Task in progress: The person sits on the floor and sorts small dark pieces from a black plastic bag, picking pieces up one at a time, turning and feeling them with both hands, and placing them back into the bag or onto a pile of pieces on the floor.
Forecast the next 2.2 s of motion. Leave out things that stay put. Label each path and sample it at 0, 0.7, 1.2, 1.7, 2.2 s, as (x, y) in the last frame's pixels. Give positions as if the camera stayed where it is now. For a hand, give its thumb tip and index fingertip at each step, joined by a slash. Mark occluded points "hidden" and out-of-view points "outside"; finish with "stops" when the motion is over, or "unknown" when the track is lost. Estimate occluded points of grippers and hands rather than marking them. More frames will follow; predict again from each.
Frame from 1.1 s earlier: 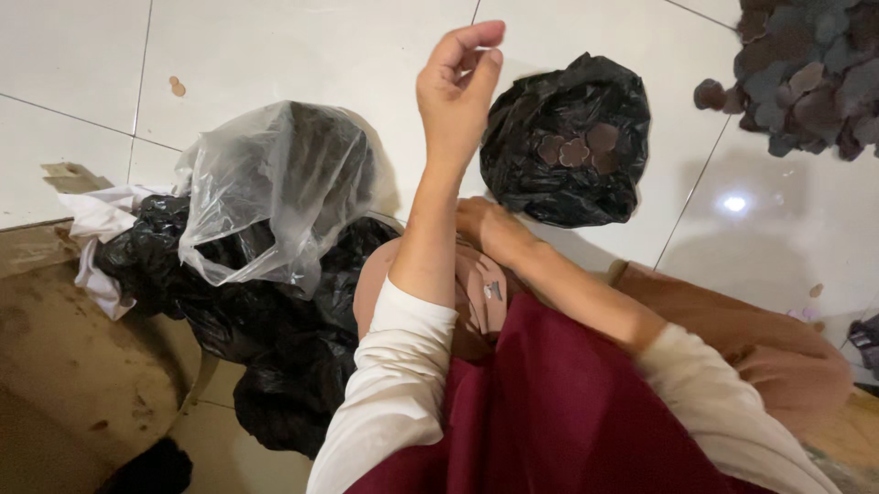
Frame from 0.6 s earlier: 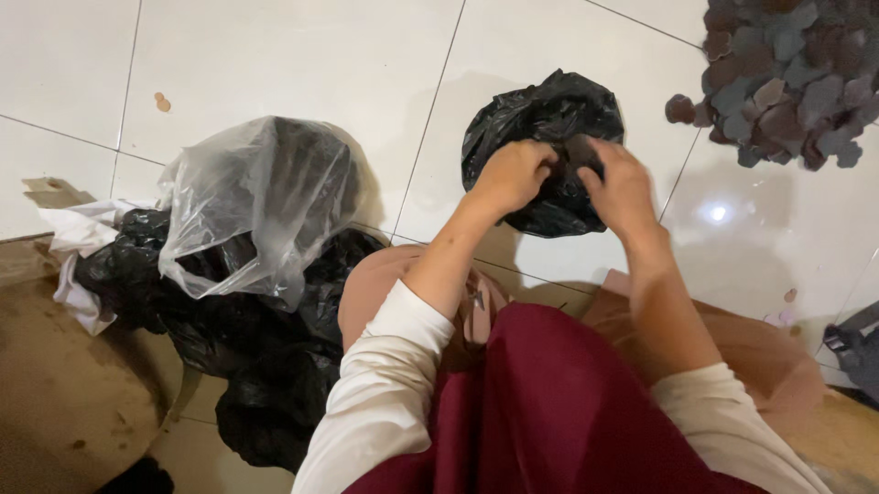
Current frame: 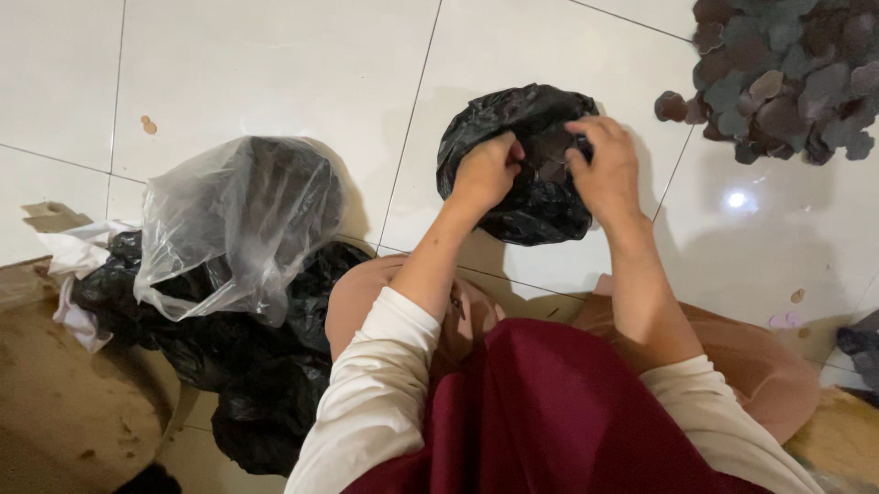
small dark brown flat piece: (551, 145) (541, 140) (567, 148) (576, 148) (570, 136)
left hand: (515, 168)/(514, 154) (530, 138)/(527, 130) (541, 157)/(544, 154) (546, 160)/(542, 162) (543, 159)/(538, 154)
right hand: (567, 156)/(570, 125) (567, 144)/(551, 135) (566, 151)/(563, 140) (566, 157)/(574, 136) (561, 156)/(585, 137)

